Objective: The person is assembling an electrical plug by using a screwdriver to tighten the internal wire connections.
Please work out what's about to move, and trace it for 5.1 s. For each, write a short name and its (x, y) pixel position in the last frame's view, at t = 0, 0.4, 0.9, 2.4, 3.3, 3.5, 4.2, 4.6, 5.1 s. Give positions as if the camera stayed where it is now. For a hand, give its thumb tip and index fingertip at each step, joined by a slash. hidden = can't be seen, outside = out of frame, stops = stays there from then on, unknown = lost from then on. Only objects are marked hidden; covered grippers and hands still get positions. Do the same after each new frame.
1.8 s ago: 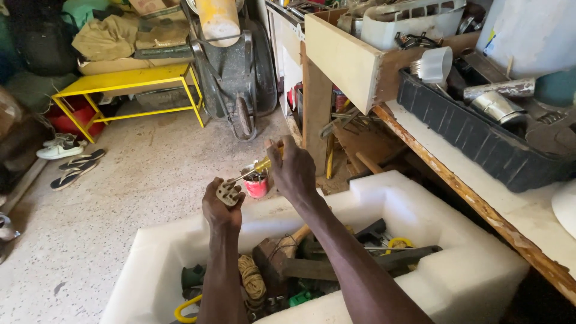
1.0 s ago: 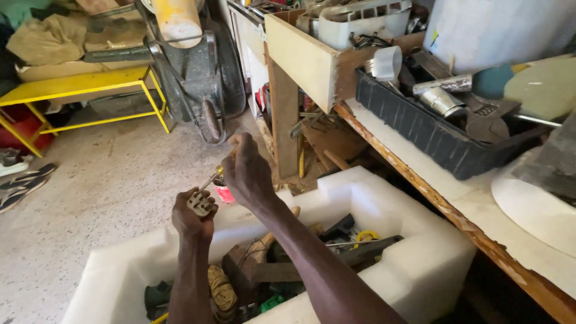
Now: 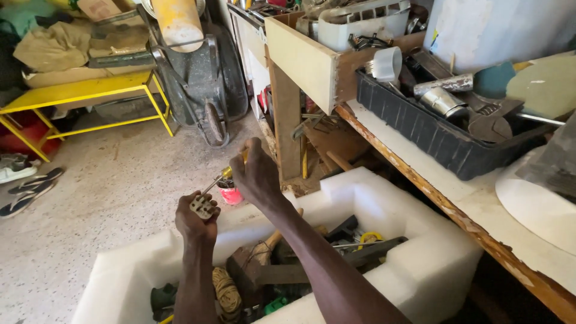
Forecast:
yellow-handled screwdriver: (227, 172) (232, 171) (235, 174) (237, 168) (227, 173) (227, 173) (227, 171) (236, 170) (248, 161)
left hand: (189, 194)/(196, 192) (189, 193)/(196, 192) (190, 193)/(196, 191) (184, 192)/(198, 188) (183, 188)/(193, 187) (187, 189)/(196, 188) (184, 192)/(196, 189) (187, 189)/(200, 186) (176, 185)/(193, 187)
right hand: (236, 159)/(242, 150) (242, 155)/(247, 152) (242, 155)/(249, 153) (248, 157)/(255, 146) (236, 159)/(243, 154) (237, 165)/(238, 156) (240, 166)/(239, 152) (251, 158)/(254, 147) (260, 151)/(266, 147)

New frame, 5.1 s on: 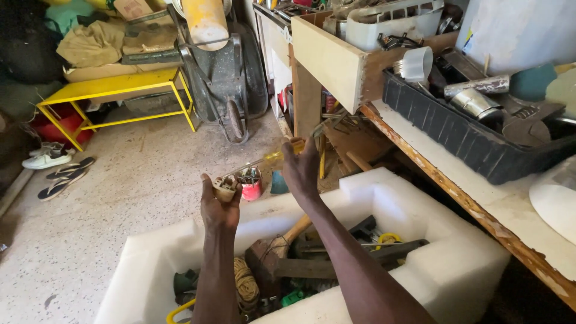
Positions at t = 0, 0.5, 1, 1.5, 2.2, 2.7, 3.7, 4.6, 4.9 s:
beige electrical plug socket: (225, 188) (226, 192) (224, 185) (215, 191) (223, 191) (221, 191) (228, 197) (230, 202) (230, 203)
yellow-handled screwdriver: (271, 157) (270, 161) (273, 161) (279, 157) (271, 165) (268, 165) (256, 216) (250, 208) (250, 203)
left hand: (200, 176)/(216, 180) (197, 175)/(215, 184) (199, 177)/(216, 177) (194, 185)/(213, 181) (200, 187)/(220, 178) (195, 178)/(216, 177) (208, 178)/(221, 179) (220, 183)/(224, 186) (224, 187)/(225, 184)
right hand: (284, 147)/(289, 143) (282, 145)/(287, 147) (283, 146)/(289, 147) (289, 143)/(298, 143) (279, 149)/(285, 152) (276, 150)/(282, 155) (259, 227)/(261, 214) (255, 217)/(258, 209) (242, 204)/(237, 201)

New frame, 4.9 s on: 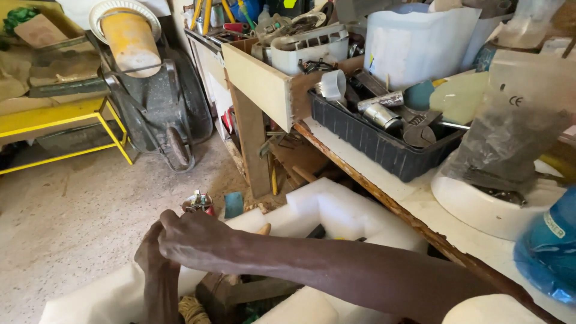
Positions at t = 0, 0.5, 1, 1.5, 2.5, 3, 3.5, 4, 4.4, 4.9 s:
beige electrical plug socket: (173, 236) (172, 238) (178, 234) (170, 233) (162, 234) (158, 238) (141, 245) (123, 252) (135, 239) (140, 237)
yellow-handled screwdriver: (190, 233) (188, 226) (186, 218) (200, 212) (186, 218) (176, 223) (165, 228) (153, 234) (149, 235) (159, 227)
left hand: (165, 221)/(166, 217) (164, 222)/(166, 223) (167, 216)/(170, 214) (156, 217)/(159, 216) (146, 219)/(150, 220) (135, 224)/(145, 225) (123, 232)/(124, 229) (96, 239)/(102, 239) (117, 233)/(119, 232) (121, 230)/(127, 230)
right hand: (182, 236)/(176, 233) (193, 222)/(206, 224) (212, 204)/(209, 210) (210, 204)/(210, 197) (200, 221)/(200, 212) (184, 236)/(182, 231) (127, 216)/(137, 206) (157, 234)/(158, 218) (151, 238)/(154, 225) (160, 232)/(164, 223)

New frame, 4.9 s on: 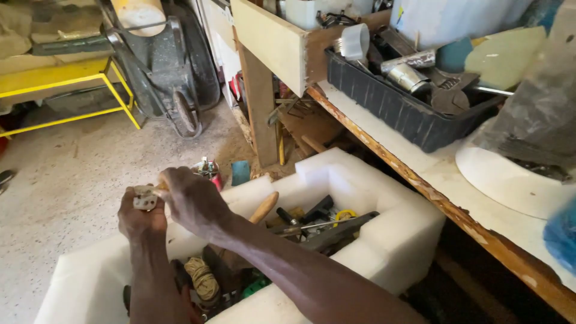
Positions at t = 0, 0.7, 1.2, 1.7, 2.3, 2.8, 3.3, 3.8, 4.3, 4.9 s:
beige electrical plug socket: (145, 198) (144, 195) (153, 194) (153, 196) (154, 201) (154, 208) (162, 206) stops
yellow-handled screwdriver: (160, 188) (175, 195) (176, 197) (171, 201) (173, 199) (171, 193) (168, 188) (169, 184) (175, 183) (176, 179)
left hand: (126, 190)/(132, 190) (123, 190)/(132, 188) (131, 188)/(137, 186) (133, 188)/(138, 184) (139, 194)/(139, 194) (145, 193)/(148, 198) (154, 194)/(156, 186) (147, 182)/(151, 187) (148, 189)/(151, 188) (147, 192)/(150, 191)
right hand: (161, 193)/(165, 184) (180, 203)/(182, 193) (181, 203)/(184, 199) (180, 206)/(183, 202) (173, 206)/(173, 195) (163, 202)/(170, 191) (160, 186)/(176, 180) (172, 189)/(170, 171) (170, 181)/(186, 179) (169, 185)/(186, 178)

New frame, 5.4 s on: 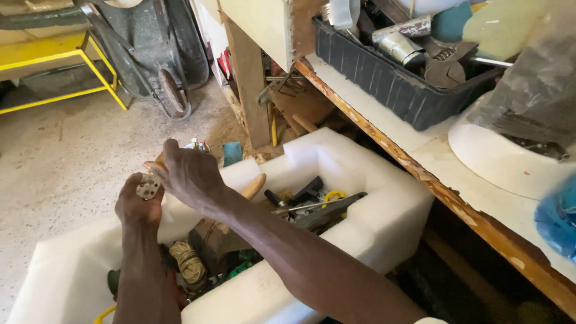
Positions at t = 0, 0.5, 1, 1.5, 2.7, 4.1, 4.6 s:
yellow-handled screwdriver: (157, 162) (150, 173) (154, 172) (155, 171) (156, 170) (154, 175) (154, 176)
left hand: (136, 173)/(135, 174) (131, 173)/(134, 177) (132, 175)/(134, 178) (122, 173)/(124, 175) (119, 171)/(123, 175) (124, 171)/(126, 174) (129, 172)/(129, 177)
right hand: (156, 163)/(171, 160) (158, 180)/(157, 167) (158, 172)/(161, 160) (155, 165)/(177, 168) (161, 169)/(156, 154) (153, 165)/(164, 162) (159, 168)/(178, 165)

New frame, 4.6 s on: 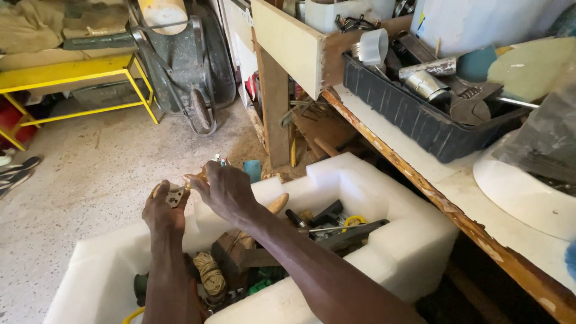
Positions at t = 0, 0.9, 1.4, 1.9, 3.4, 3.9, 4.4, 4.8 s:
left hand: (162, 178)/(161, 183) (161, 178)/(160, 184) (163, 177)/(161, 183) (162, 181)/(160, 185) (157, 183)/(159, 181) (161, 190)/(156, 187) stops
right hand: (195, 177)/(211, 175) (202, 189)/(204, 176) (202, 182)/(204, 166) (200, 175)/(217, 176) (202, 173)/(206, 163) (207, 184)/(212, 172) (201, 178)/(206, 166) (205, 176)/(209, 168)

